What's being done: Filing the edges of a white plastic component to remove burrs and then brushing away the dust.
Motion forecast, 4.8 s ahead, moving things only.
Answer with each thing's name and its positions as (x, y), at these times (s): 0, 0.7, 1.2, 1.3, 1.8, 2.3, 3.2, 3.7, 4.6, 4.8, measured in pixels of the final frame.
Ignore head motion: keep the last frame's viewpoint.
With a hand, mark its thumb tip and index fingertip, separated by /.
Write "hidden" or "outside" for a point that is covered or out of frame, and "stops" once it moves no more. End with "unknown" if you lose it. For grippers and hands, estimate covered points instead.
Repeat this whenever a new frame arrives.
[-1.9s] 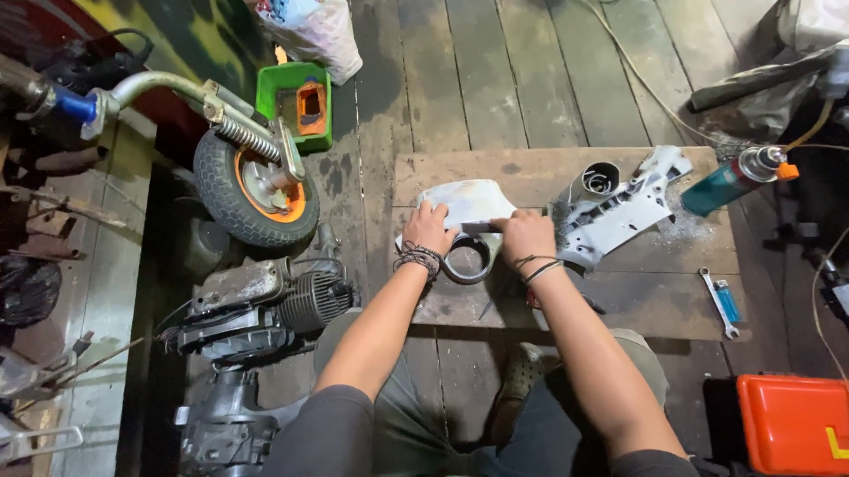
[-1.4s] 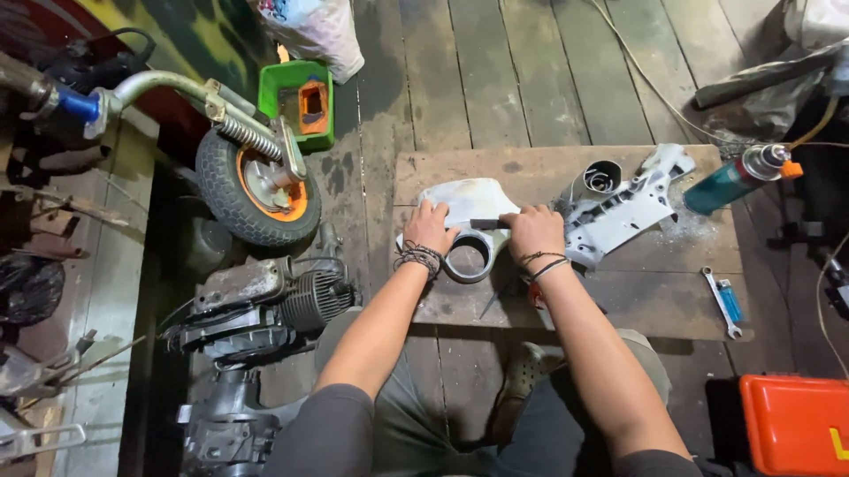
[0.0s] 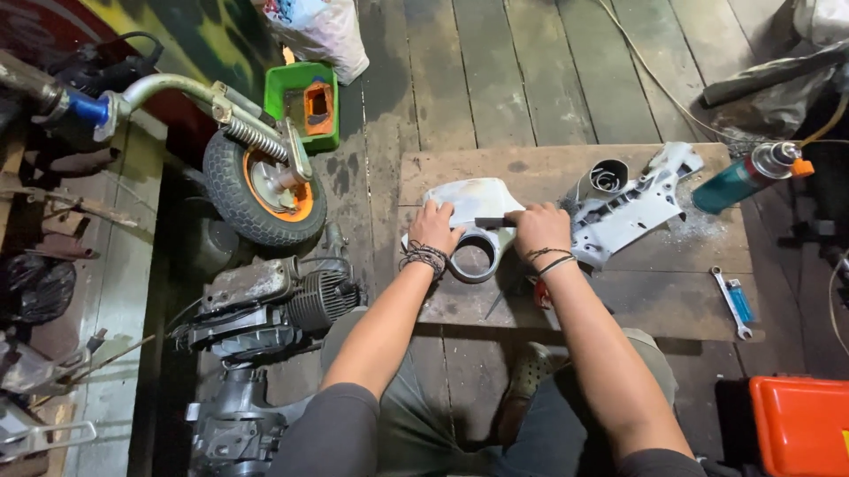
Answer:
flat metal hand file: (495, 223) (485, 224) (492, 221) (492, 222) (483, 225) (480, 223) (502, 219) (511, 224) (510, 232) (511, 231)
left hand: (462, 230)/(449, 216) (461, 229)/(447, 215) (459, 229)/(446, 217) (460, 231)/(447, 216) (459, 230)/(446, 217) (459, 230)/(446, 215) (461, 229)/(449, 215) (485, 251)/(478, 221) stops
right hand: (522, 223)/(510, 220) (510, 227)/(497, 223) (519, 224)/(504, 218) (519, 224)/(503, 218) (510, 229)/(494, 221) (507, 227)/(492, 221) (534, 227)/(515, 210) (530, 243)/(518, 236) (521, 253)/(518, 238) (520, 253)/(517, 238)

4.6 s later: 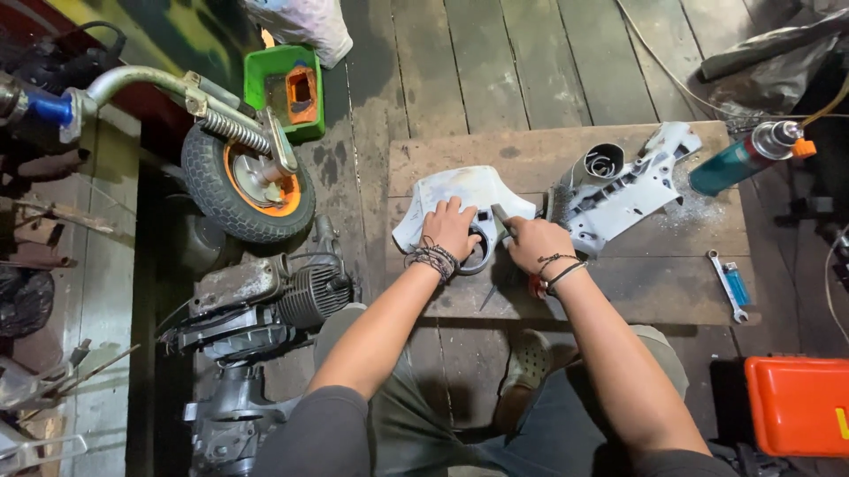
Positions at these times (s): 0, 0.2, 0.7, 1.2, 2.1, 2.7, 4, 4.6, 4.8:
right hand: (515, 242)/(512, 226) (514, 242)/(511, 226) (509, 232)/(508, 221) stops

